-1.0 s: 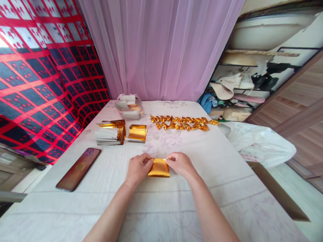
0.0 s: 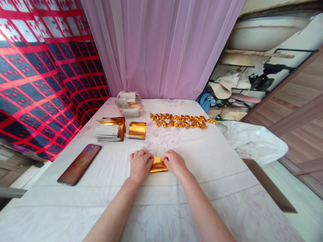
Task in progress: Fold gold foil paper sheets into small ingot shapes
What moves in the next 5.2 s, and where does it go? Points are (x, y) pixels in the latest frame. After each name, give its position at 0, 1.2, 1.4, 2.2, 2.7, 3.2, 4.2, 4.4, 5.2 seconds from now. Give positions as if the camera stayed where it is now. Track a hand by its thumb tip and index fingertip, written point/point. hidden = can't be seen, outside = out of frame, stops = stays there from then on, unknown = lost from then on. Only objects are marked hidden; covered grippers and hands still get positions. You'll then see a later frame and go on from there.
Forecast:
left hand: (152, 159)/(153, 160) (155, 166)/(153, 158) (155, 166)/(153, 158) (155, 166)/(153, 159) (155, 167)/(153, 159) (155, 167)/(153, 158) (155, 166)/(153, 158) (155, 166)/(153, 158) (156, 172)/(148, 153)
right hand: (166, 158)/(162, 162) (161, 165)/(162, 161) (162, 167)/(161, 162) (165, 165)/(162, 164) (164, 170)/(162, 164) (172, 172)/(163, 166) (161, 171)/(160, 173) (159, 170)/(160, 172) (167, 173)/(160, 166)

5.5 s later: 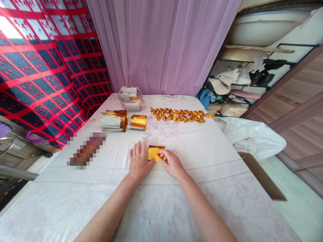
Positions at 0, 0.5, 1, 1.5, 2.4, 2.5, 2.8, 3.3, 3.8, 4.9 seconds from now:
left hand: (152, 158)/(145, 142) (145, 159)/(141, 143) (150, 166)/(153, 163) (149, 168)/(152, 162) (149, 168)/(156, 161) (150, 168)/(156, 162) (148, 167)/(153, 162) (147, 166)/(150, 160) (153, 169)/(156, 163) (151, 168)/(154, 162)
right hand: (165, 161)/(158, 154) (166, 161)/(158, 155) (164, 160)/(159, 159) (158, 167)/(153, 162) (160, 169)/(158, 159) (162, 169)/(160, 160) (164, 169)/(162, 161) (164, 169)/(162, 161) (165, 167)/(162, 161) (168, 154)/(164, 153)

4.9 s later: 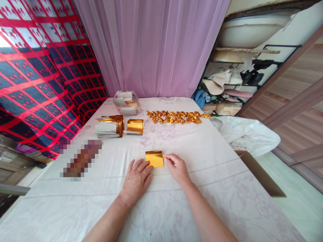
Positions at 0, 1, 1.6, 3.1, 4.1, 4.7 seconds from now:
left hand: (150, 174)/(153, 167) (148, 171)/(152, 167) (148, 171)/(152, 167) (149, 171)/(152, 167) (147, 168)/(148, 168) (146, 166)/(146, 168)
right hand: (167, 158)/(162, 157) (168, 159)/(164, 157) (171, 154)/(171, 154) (164, 170)/(159, 167) (163, 166)/(162, 170) (162, 165)/(162, 169)

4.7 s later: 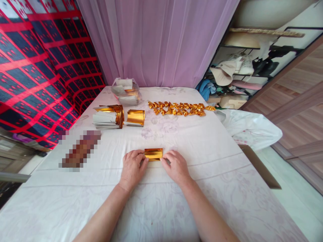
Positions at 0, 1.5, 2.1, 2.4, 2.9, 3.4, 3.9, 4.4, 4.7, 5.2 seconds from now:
left hand: (147, 158)/(146, 160) (147, 157)/(144, 162) (147, 158)/(145, 162) (147, 158)/(144, 162) (146, 158)/(145, 158) (143, 158)/(147, 156) (155, 171)/(156, 161) stops
right hand: (163, 158)/(163, 161) (163, 157)/(164, 160) (163, 156)/(164, 160) (163, 156)/(164, 160) (162, 157)/(161, 158) (162, 157)/(161, 158) (162, 157)/(161, 157) (159, 156)/(162, 157) (162, 155)/(161, 155) (157, 169)/(155, 157)

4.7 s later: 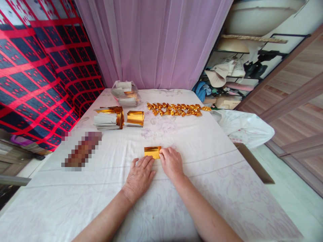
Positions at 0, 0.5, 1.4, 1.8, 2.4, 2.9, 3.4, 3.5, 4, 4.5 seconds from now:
left hand: (153, 169)/(155, 161) (154, 168)/(155, 160) (148, 168)/(149, 161) (146, 169)/(148, 162) (146, 164)/(147, 161) (145, 163)/(146, 161) (145, 164)/(146, 161) (145, 164)/(146, 161) (143, 161)/(142, 150) (146, 164)/(145, 150)
right hand: (161, 154)/(160, 154) (157, 167)/(155, 156) (155, 167)/(154, 155) (158, 167)/(157, 155) (164, 157)/(164, 151) (162, 157)/(161, 150) (163, 158)/(160, 153) (163, 158)/(160, 152) (164, 157)/(163, 155) (163, 157)/(161, 149)

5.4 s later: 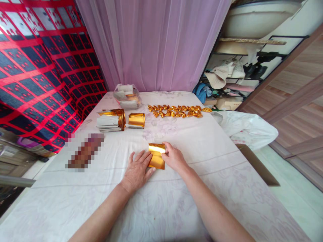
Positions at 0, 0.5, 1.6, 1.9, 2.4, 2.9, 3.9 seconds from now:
left hand: (154, 168)/(154, 156) (158, 170)/(156, 159) (154, 165)/(153, 161) (153, 166)/(154, 152) (155, 169)/(157, 157) (162, 176)/(160, 161) (162, 177)/(161, 161)
right hand: (165, 154)/(161, 143) (166, 155)/(164, 145) (165, 159)/(165, 162) stops

